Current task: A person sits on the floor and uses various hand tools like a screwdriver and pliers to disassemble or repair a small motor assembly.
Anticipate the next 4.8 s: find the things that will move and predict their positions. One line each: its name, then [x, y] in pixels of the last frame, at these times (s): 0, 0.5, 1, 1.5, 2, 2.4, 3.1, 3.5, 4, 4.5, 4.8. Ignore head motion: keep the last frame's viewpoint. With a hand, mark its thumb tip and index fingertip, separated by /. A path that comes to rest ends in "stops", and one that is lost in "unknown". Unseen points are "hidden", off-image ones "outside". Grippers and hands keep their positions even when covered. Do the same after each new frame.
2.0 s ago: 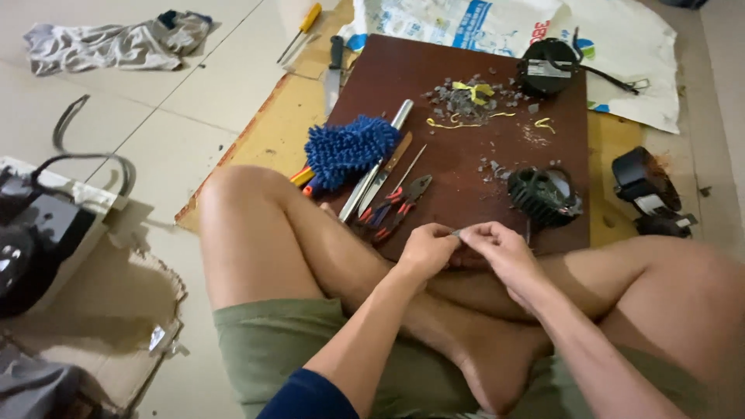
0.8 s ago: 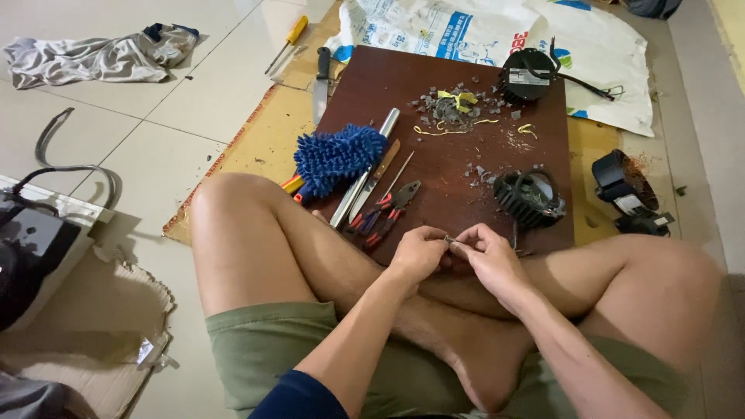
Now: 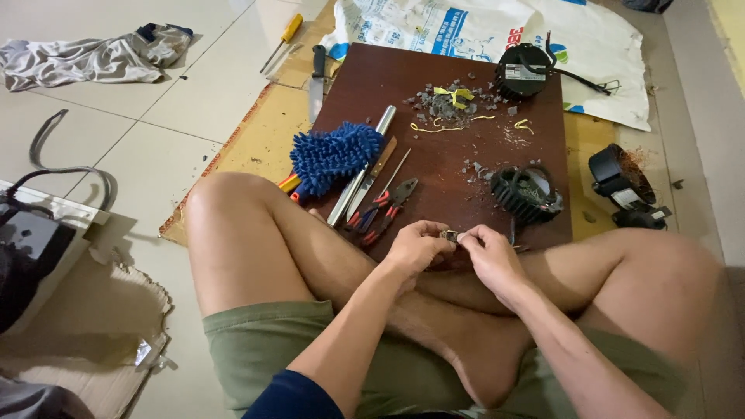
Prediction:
small black part with metal contacts: [451, 236] [451, 235] [440, 229] [445, 233] [436, 229] [442, 230] [455, 239] [459, 239] [460, 239] [457, 244] [457, 235]
black finned motor housing: [525, 193] [525, 193] [525, 193] [525, 193] [543, 186] [586, 198] stops
left hand: [455, 247]/[447, 231] [447, 238]/[442, 231] [434, 220]/[435, 226] [441, 230]/[438, 228] [427, 228]/[432, 228] [435, 220]/[433, 225] [453, 234]/[448, 235] [454, 240]/[452, 239] [458, 239]/[452, 239] stops
right hand: [462, 239]/[459, 244] [463, 237]/[458, 241] [470, 173]/[471, 180] [468, 217]/[459, 223] [560, 191]/[536, 200] [569, 181]/[537, 202] [459, 249]/[456, 228] [458, 244]/[456, 225] [467, 245]/[468, 236] [462, 242]/[459, 232] [462, 240]/[458, 229]

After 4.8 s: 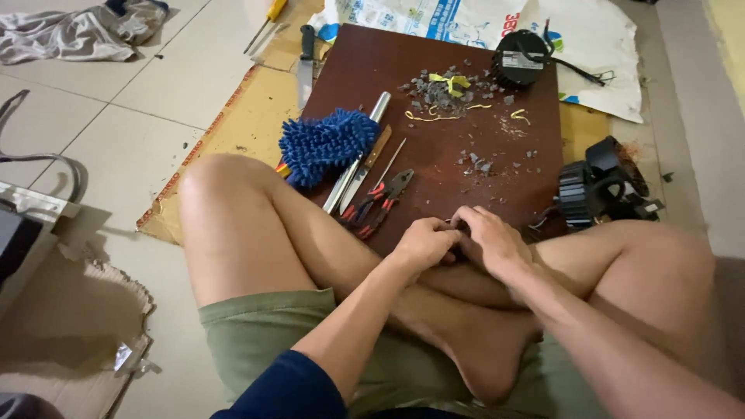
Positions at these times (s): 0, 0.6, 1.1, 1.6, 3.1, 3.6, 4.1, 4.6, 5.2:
red and black pliers: [385, 196] [393, 192] [387, 165] [397, 183] [406, 189] stops
blue and orange screwdriver: hidden hidden hidden hidden hidden [345, 160] [442, 229] [457, 200] [517, 186]
blue chenille duster: [326, 144] [326, 144] [326, 144] [326, 144] [332, 135] [353, 134] stops
left hand: [461, 238]/[455, 233] [386, 213]/[371, 194] [393, 189]/[364, 179] [380, 202]/[369, 185] [310, 169]/[301, 169] [347, 167]/[336, 168] [445, 239]/[446, 223] [478, 216]/[463, 190] [392, 195]/[374, 186]
right hand: [462, 235]/[456, 224] [458, 237]/[455, 218] [460, 238]/[466, 234] [459, 233]/[461, 224] [454, 230]/[447, 211] [463, 228]/[460, 221] [469, 235]/[470, 219] [461, 221]/[463, 207] [482, 196]/[489, 200]

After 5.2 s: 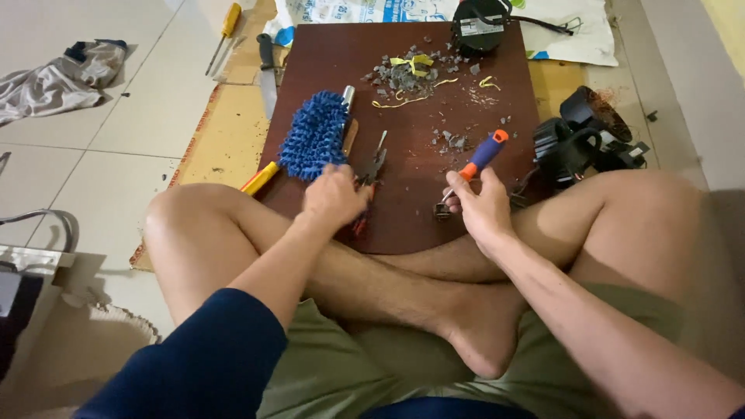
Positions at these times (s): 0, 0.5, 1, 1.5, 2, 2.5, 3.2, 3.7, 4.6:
blue and orange screwdriver: [481, 157] [465, 172] [457, 176] [445, 182] [445, 179] [455, 170] [478, 166] [463, 168] [453, 175]
shiny metal tube: [335, 145] [335, 145] [335, 145] [335, 145] [322, 156] [320, 156] [315, 170] [332, 175] [376, 218]
left hand: [364, 189]/[347, 183] [369, 214]/[350, 191] [369, 212]/[350, 191] [367, 205]/[350, 191] [327, 179]/[318, 172] [334, 162]/[339, 184] [353, 163]/[349, 179] [375, 177]/[368, 190] [416, 208]/[392, 240]
right hand: [449, 173]/[460, 176] [446, 197]/[452, 194] [443, 202]/[451, 196] [434, 204]/[446, 202] [432, 203]/[445, 199] [444, 199]/[448, 197] [452, 185]/[461, 180] [442, 194]/[450, 184] [437, 198]/[452, 199]

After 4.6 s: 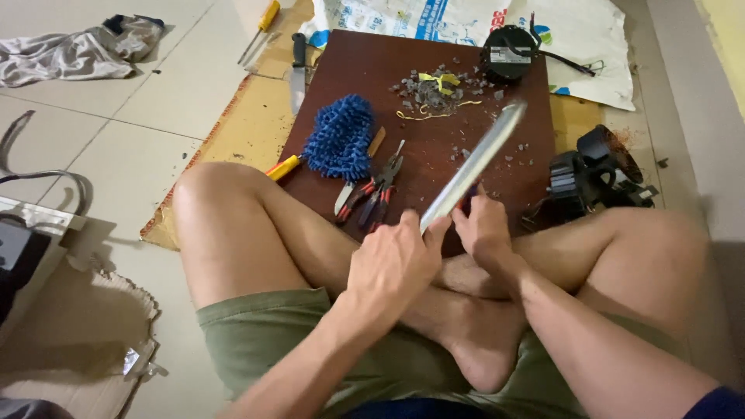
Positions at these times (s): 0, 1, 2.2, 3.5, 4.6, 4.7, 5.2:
blue and orange screwdriver: [471, 191] [484, 185] [476, 184] [501, 175] [493, 186] stops
shiny metal tube: [442, 205] [407, 218] [402, 222] [407, 224] stops
left hand: [445, 213]/[414, 242] [415, 207]/[403, 230] [406, 210]/[410, 243] [413, 210]/[412, 245] [415, 215]/[409, 243] [416, 212]/[406, 240] [421, 211]/[409, 239]
right hand: [453, 211]/[466, 214] [461, 205]/[471, 200] [469, 212]/[470, 209] [477, 192]/[483, 189] [477, 195]/[479, 188] [479, 197]/[479, 188] [480, 201]/[483, 184]

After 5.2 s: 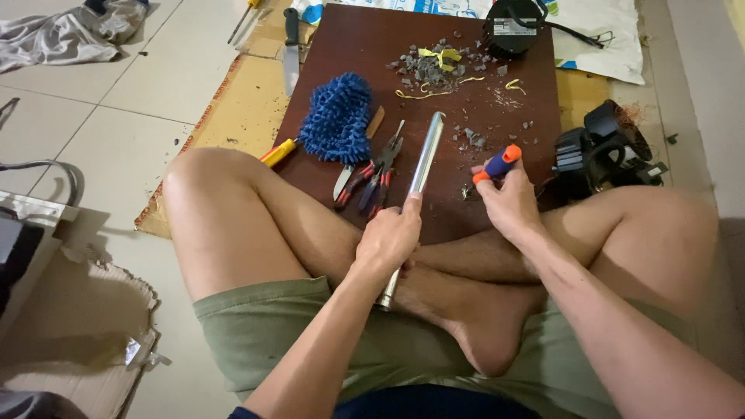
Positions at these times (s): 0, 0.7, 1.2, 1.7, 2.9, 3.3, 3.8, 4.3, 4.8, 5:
blue and orange screwdriver: [495, 166] [515, 168] [510, 161] [501, 159] [485, 162] [493, 165] [484, 180] [544, 156] [518, 145] [513, 159]
shiny metal tube: [411, 208] [412, 211] [414, 209] [413, 210] [421, 208] [454, 203] [447, 209] [414, 169] [426, 167] [424, 172]
left hand: [424, 195]/[411, 224] [425, 196]/[412, 227] [429, 197]/[416, 230] [424, 198]/[411, 229] [428, 203]/[412, 226] [462, 199]/[438, 229] [456, 203]/[430, 227] [423, 166]/[405, 186] [418, 195]/[407, 179] [421, 202]/[406, 184]
right hand: [485, 183]/[488, 165] [486, 177]/[499, 164] [483, 177]/[500, 159] [482, 177]/[496, 160] [468, 182]/[481, 168] [469, 182]/[483, 166] [468, 182]/[478, 176] [514, 163]/[528, 168] [479, 189]/[483, 158] [466, 193]/[458, 188]

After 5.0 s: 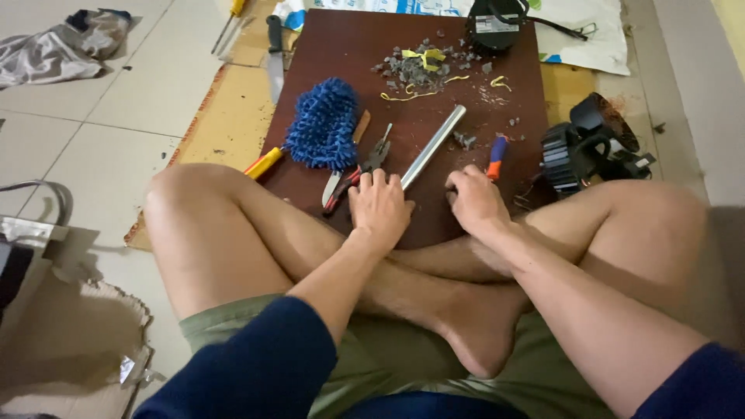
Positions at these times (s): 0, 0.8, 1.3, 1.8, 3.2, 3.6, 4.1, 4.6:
small black part with metal contacts: [452, 193] [449, 208] [439, 208] [439, 209] [423, 201] [426, 208] stops
blue and orange screwdriver: [496, 158] [496, 158] [496, 158] [496, 158] [496, 158] [496, 158] [496, 158] [478, 151]
left hand: [410, 203]/[395, 186] [452, 218]/[443, 202] [437, 210]/[434, 194] [444, 212]/[436, 200] [416, 198]/[428, 186] [420, 202]/[426, 194] [433, 212]/[426, 197] [431, 214]/[431, 195]
right hand: [456, 193]/[448, 188] [456, 195]/[456, 192] [445, 202]/[447, 197] [438, 209]/[442, 199] [467, 166]/[477, 161] [438, 205]/[435, 202] [462, 179]/[466, 188] [484, 166]/[489, 171]

